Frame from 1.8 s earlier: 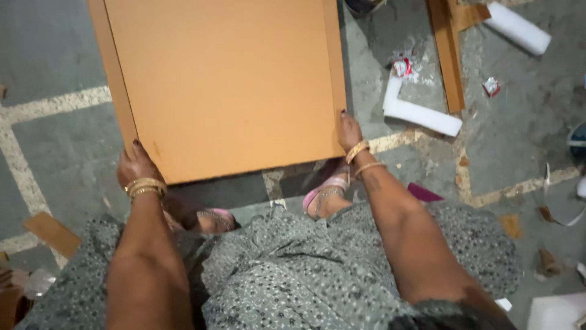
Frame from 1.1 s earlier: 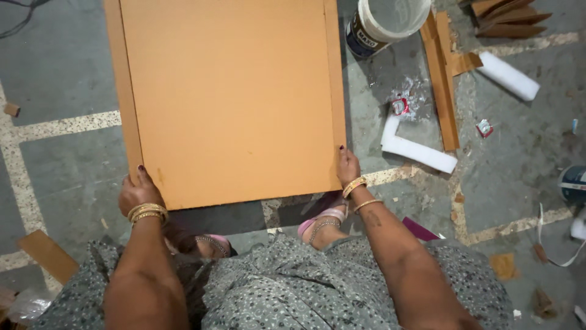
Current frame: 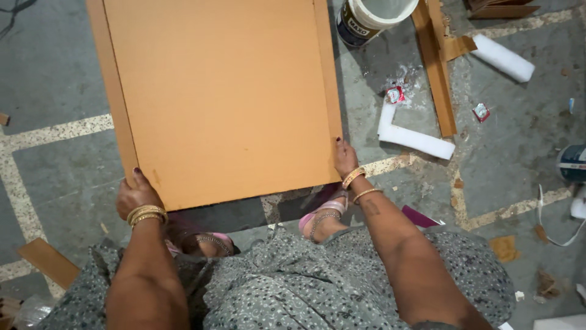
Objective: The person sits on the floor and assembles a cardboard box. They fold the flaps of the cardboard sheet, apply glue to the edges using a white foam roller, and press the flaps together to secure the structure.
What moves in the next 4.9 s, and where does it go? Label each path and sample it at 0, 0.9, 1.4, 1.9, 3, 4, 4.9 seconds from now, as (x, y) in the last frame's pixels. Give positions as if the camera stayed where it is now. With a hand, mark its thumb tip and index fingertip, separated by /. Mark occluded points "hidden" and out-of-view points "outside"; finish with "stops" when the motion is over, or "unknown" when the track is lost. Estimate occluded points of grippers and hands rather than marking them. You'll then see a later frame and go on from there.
left hand: (136, 170)/(129, 179) (134, 172)/(130, 182) (134, 173)/(131, 182) (128, 165)/(115, 167) (137, 163)/(125, 169) (136, 155)/(121, 161) (141, 158)/(131, 165)
right hand: (339, 139)/(333, 142) (339, 140)/(333, 143) (338, 135)/(333, 137) (331, 74)/(332, 76) (342, 128)/(338, 142) (332, 35)/(333, 46) (332, 127)/(342, 129)

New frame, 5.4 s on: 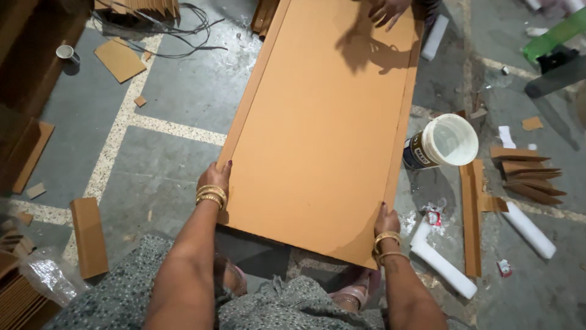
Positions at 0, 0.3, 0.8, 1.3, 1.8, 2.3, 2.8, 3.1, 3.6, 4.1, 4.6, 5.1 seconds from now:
notched cardboard angle strip: hidden hidden hidden hidden hidden hidden (356, 83) (354, 88) (356, 78) (357, 78) (393, 84) (383, 166)
left hand: (230, 162)/(215, 165) (229, 154)/(214, 156) (230, 124)/(217, 123) (221, 152)/(207, 144) (220, 168)/(206, 166) (221, 165)/(208, 169) (220, 165)/(206, 167) (220, 168)/(206, 172) (222, 168)/(207, 170) (222, 167)/(207, 169) (222, 168)/(208, 167) (201, 131)/(206, 131)
right hand: (383, 201)/(388, 214) (384, 191)/(387, 204) (384, 155)/(387, 162) (377, 184)/(383, 191) (379, 204)/(385, 212) (387, 186)/(393, 195) (397, 177)/(394, 181) (368, 142)/(372, 144) (355, 126)/(353, 132) (354, 130)/(355, 132) (426, 120)/(419, 123) (439, 194)/(436, 196)

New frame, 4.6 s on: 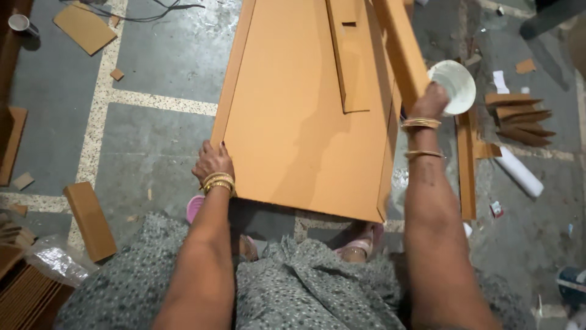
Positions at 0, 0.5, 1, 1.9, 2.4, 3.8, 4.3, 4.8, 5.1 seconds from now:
notched cardboard angle strip: (400, 41) (387, 135) (295, 174) (289, 182) (285, 182) (290, 184) (280, 200) (262, 137) (269, 101)
left hand: (223, 144)/(208, 143) (197, 108)/(201, 105) (201, 136)/(199, 150) (242, 166)/(217, 170) (231, 165)/(211, 173) (246, 166)/(245, 169) (240, 171)/(235, 175) (238, 114)/(223, 119) (275, 121)/(260, 107)
right hand: (433, 84)/(426, 87) (443, 163)/(439, 165) (379, 193)/(381, 190) (352, 203)/(356, 197) (361, 206)/(369, 195) (374, 204)/(372, 200) (365, 217)/(367, 218) (358, 180)/(364, 182) (311, 164)/(318, 160)

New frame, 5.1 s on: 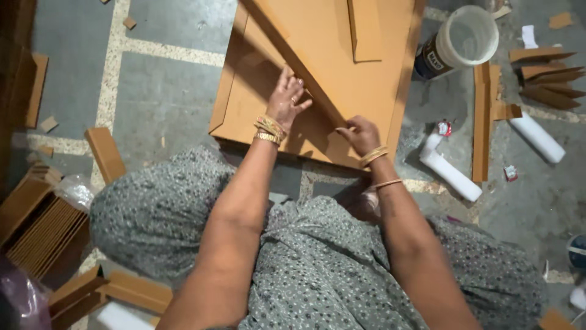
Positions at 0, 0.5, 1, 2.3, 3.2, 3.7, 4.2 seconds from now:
notched cardboard angle strip: (295, 60) (336, 102) stops
notched cardboard angle strip: (364, 27) outside (378, 13) (312, 149) (313, 146) (302, 147) (309, 147)
left hand: (301, 81)/(285, 66) (318, 111)/(310, 90) (314, 99)/(305, 87) (280, 135)/(278, 136) (283, 132)/(284, 131) (270, 131)/(270, 130) (278, 132)/(278, 131)
right hand: (337, 131)/(344, 127) (357, 52)/(369, 53) (402, 76)/(399, 75) (393, 172)/(399, 166) (390, 165)/(393, 159) (392, 175)/(393, 167) (393, 170)/(394, 166)

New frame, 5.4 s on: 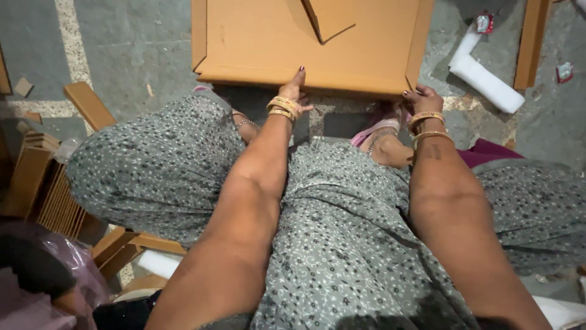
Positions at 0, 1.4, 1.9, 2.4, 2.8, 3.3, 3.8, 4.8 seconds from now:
notched cardboard angle strip: (328, 18) (328, 18) (328, 18) (328, 18) (328, 18) (328, 18) outside (276, 61)
notched cardboard angle strip: (302, 81) outside outside outside outside outside outside outside
left hand: (304, 69)/(302, 77) (300, 16)/(304, 4) (320, 44)/(304, 36) (316, 35)/(304, 27) (300, 31)/(297, 25) (280, 23)/(282, 21) (283, 32)/(284, 31) (228, 24)/(257, 9)
right hand: (406, 92)/(411, 84) (413, 77)/(412, 75) (388, 56)/(415, 38) (383, 45)/(385, 39) (385, 19)/(372, 26) (387, 19)/(386, 4) (312, 42)/(327, 31) (410, 91)/(401, 89)

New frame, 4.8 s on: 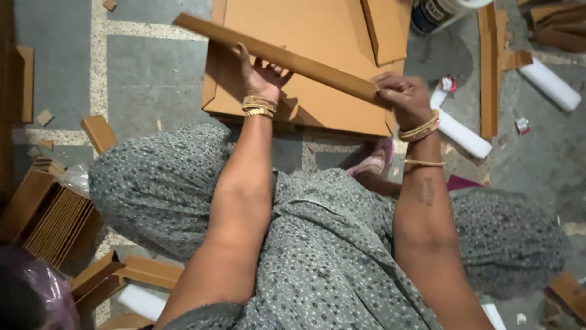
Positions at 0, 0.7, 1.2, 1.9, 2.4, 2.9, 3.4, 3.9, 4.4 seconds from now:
notched cardboard angle strip: (282, 60) (329, 109) (309, 104) (277, 99) (300, 96) (308, 93) (324, 82) (331, 110) (431, 142)
left hand: (244, 47)/(266, 43) (296, 110)/(297, 112) (285, 115)/(287, 118) (294, 108)/(296, 114) (289, 110)/(290, 119) (290, 113)/(293, 122) (296, 105)/(300, 117) (293, 110)/(291, 118) (282, 88)/(286, 87)
right hand: (383, 94)/(376, 93) (381, 129)/(380, 129) (371, 130)/(375, 125) (377, 115)/(377, 119) (378, 121)/(378, 127) (373, 123)/(372, 127) (376, 122)/(373, 127) (374, 124)/(376, 126) (406, 84)/(400, 92)

